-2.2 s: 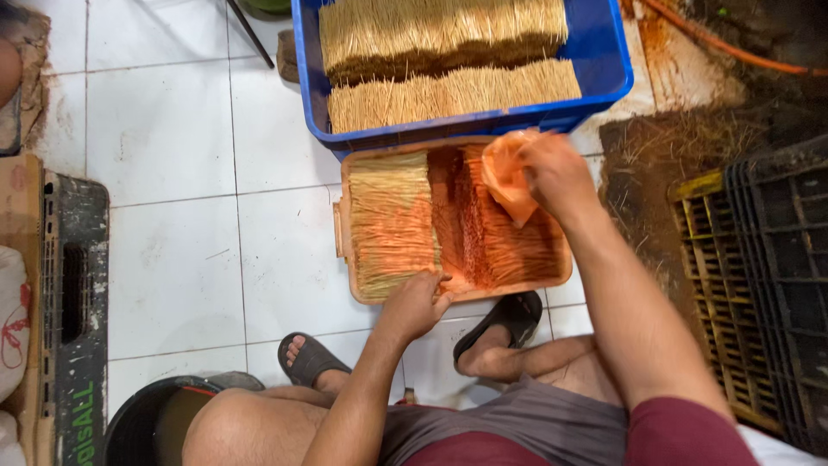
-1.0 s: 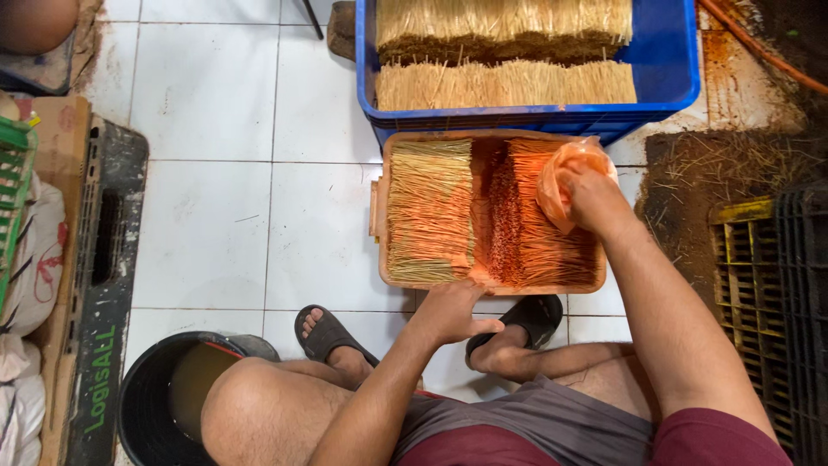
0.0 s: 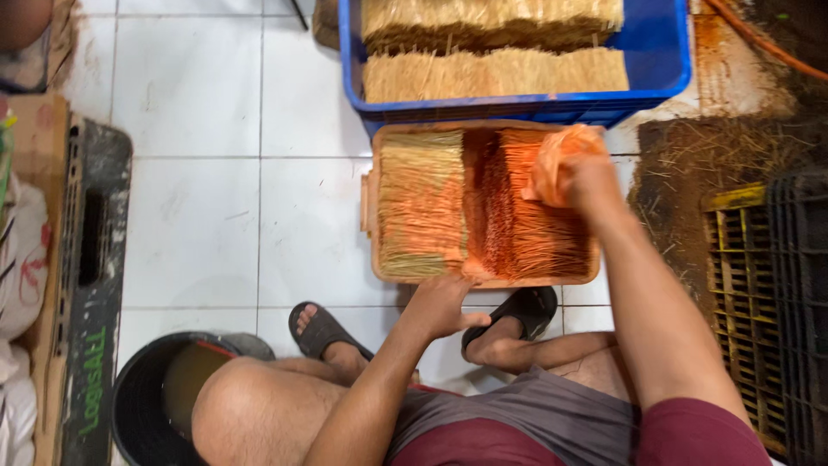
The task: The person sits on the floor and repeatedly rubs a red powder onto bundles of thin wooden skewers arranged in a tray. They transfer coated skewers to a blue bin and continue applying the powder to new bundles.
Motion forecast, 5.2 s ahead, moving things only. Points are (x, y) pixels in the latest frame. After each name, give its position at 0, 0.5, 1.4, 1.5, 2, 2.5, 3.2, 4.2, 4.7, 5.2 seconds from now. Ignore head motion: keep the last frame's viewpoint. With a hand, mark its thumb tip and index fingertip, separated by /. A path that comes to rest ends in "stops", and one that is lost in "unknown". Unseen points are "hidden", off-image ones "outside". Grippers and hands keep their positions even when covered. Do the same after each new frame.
left hand: (486, 322)/(475, 279) (464, 302)/(453, 269) (464, 297)/(459, 264) (464, 296)/(459, 266) (458, 288)/(451, 270) (455, 270)/(447, 253) (393, 220)/(381, 199) (388, 193)/(377, 174) (383, 184)/(374, 166) (376, 189)/(368, 173)
right hand: (562, 165)/(562, 166) (453, 224)/(451, 225) (415, 232)/(414, 226) (406, 238)/(405, 232) (410, 224)/(409, 223) (468, 210)/(467, 207) (484, 199)/(475, 202) (446, 198)/(433, 193) (480, 169)/(481, 173) (561, 173)/(562, 167)

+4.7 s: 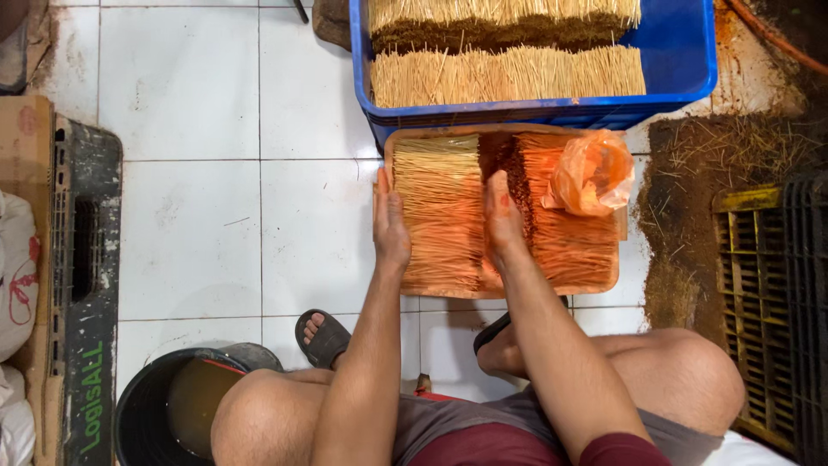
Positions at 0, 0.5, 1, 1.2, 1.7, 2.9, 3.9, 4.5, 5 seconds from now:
orange plastic powder bag: (591, 173) (581, 173) (585, 176) (598, 166) (598, 166) (598, 166) (594, 174) (594, 164) (617, 169)
left hand: (392, 193)/(381, 172) (385, 199)/(374, 179) (383, 192)/(376, 174) (385, 188)/(379, 168) (388, 184)/(381, 166) (385, 177)/(376, 160) (429, 207)/(404, 178) (422, 198)/(394, 166) (390, 165)/(372, 147)
right hand: (492, 177)/(492, 178) (575, 180)/(576, 173) (586, 163)/(589, 157) (532, 169)/(531, 164) (466, 158)/(464, 155) (513, 125)/(517, 112) (595, 172)/(624, 152) (569, 167)/(572, 168) (565, 149)/(564, 142)

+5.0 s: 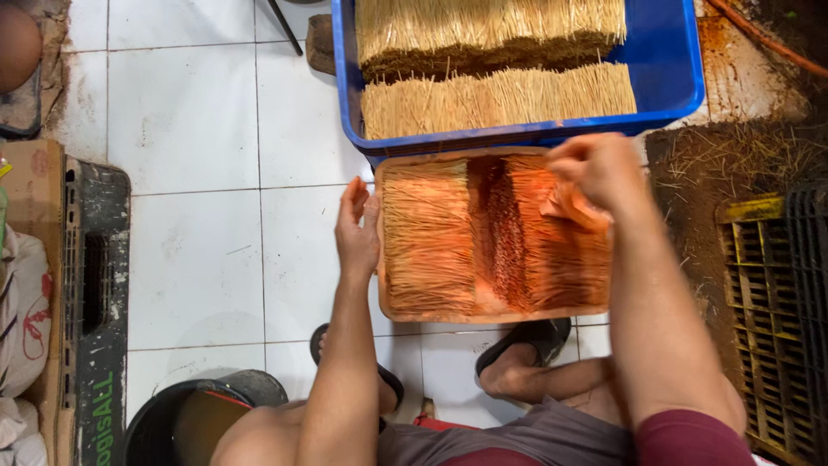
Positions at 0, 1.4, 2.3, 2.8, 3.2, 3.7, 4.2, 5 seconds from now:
orange plastic powder bag: (580, 201) (580, 201) (580, 201) (580, 201) (589, 192) (578, 196) (595, 194) (595, 194)
left hand: (374, 195)/(357, 177) (375, 195)/(371, 177) (387, 257)/(380, 229) (391, 271)/(379, 246) (432, 280)/(411, 249) (451, 341)/(437, 325) (461, 322)/(448, 301) (461, 313)/(450, 277)
right hand: (551, 169)/(550, 162) (491, 172)/(494, 170) (489, 227)/(485, 219) (476, 245)/(490, 229) (586, 181)/(581, 178) (551, 209)/(551, 207) (488, 221)/(485, 216) (405, 243)/(406, 235)

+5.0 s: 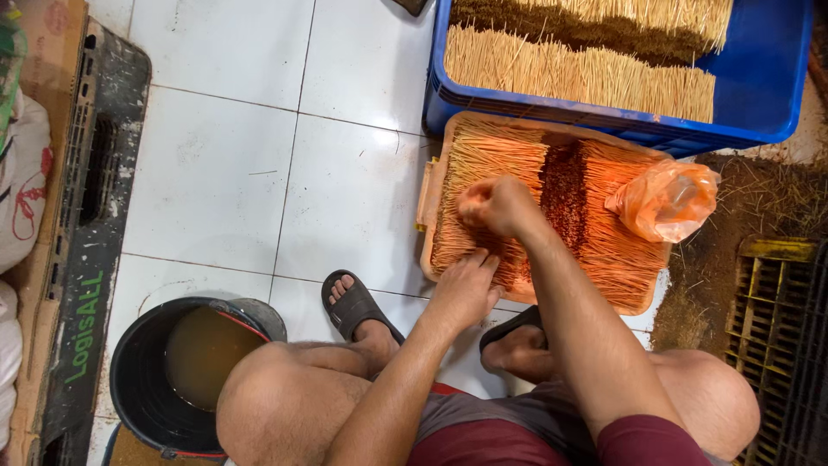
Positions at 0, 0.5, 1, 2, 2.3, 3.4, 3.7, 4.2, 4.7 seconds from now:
bundle of thin skewers: (481, 194) (481, 194) (481, 194) (481, 194) (481, 194) (481, 194) (487, 221) stops
left hand: (497, 292)/(494, 255) (495, 289)/(499, 247) (501, 289)/(499, 248) (508, 288)/(509, 258) (508, 276)/(510, 255) (463, 214)/(435, 184) (462, 210)/(437, 181) (462, 206)/(441, 179) (462, 203)/(441, 178)
right hand: (462, 209)/(463, 202) (470, 158)/(473, 150) (513, 154)/(505, 159) (530, 130)/(523, 132) (532, 140)/(526, 144) (522, 176)/(532, 144) (464, 185)/(498, 144) (463, 195)/(494, 161) (462, 177)/(505, 151)

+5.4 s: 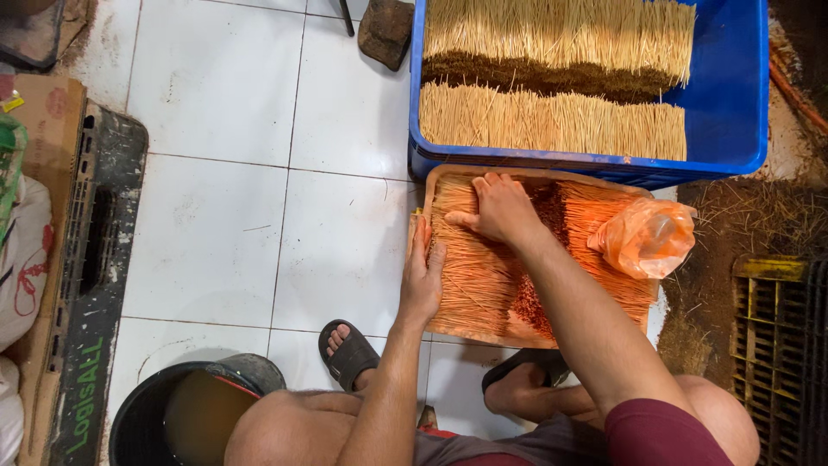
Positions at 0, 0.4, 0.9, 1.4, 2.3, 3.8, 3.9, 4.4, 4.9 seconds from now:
bundle of thin skewers: (471, 254) (472, 249) (469, 240) (470, 242) (474, 249) (462, 202) (463, 198) (463, 201) (461, 241)
left hand: (440, 242)/(421, 218) (439, 242)/(420, 219) (441, 250)/(420, 231) (474, 315)/(470, 301) (477, 308)/(474, 297) (464, 263)/(460, 247) (442, 261)/(440, 246) (464, 258)/(470, 235) (433, 196)/(416, 175)
right hand: (446, 221)/(479, 180) (464, 238)/(475, 204) (462, 261)/(464, 214) (475, 273)/(463, 245) (486, 271)/(469, 252) (474, 225)/(466, 174) (476, 223)/(468, 174) (467, 230)/(469, 174) (451, 212)/(471, 168)

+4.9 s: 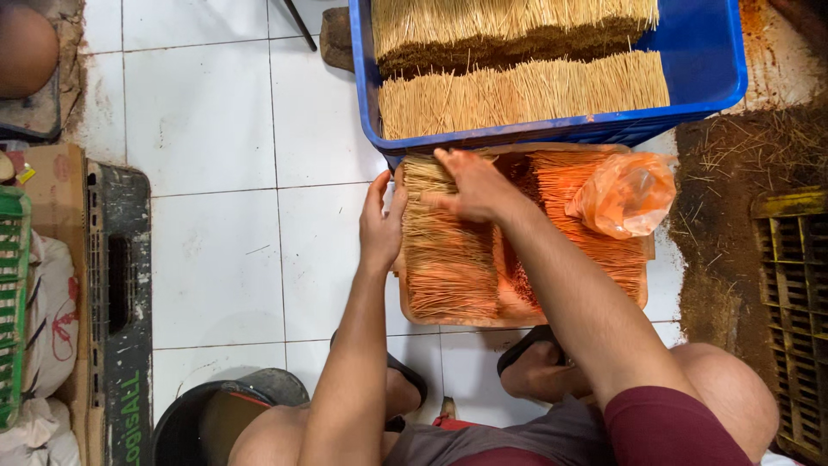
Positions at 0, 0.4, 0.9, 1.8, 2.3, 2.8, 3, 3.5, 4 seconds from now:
left hand: (402, 189)/(386, 170) (421, 172)/(406, 161) (419, 184)/(419, 170) (413, 189)/(407, 167) (421, 175)/(419, 162) (422, 179)/(420, 166) (408, 178)/(407, 159) (397, 185)/(396, 164) (402, 179)/(400, 160)
right hand: (425, 201)/(441, 152) (437, 195)/(449, 174) (454, 209)/(448, 192) (444, 187)/(449, 162) (445, 217)/(441, 157) (455, 198)/(448, 192) (444, 202)/(442, 187) (433, 187)/(437, 157) (489, 159)/(494, 145)

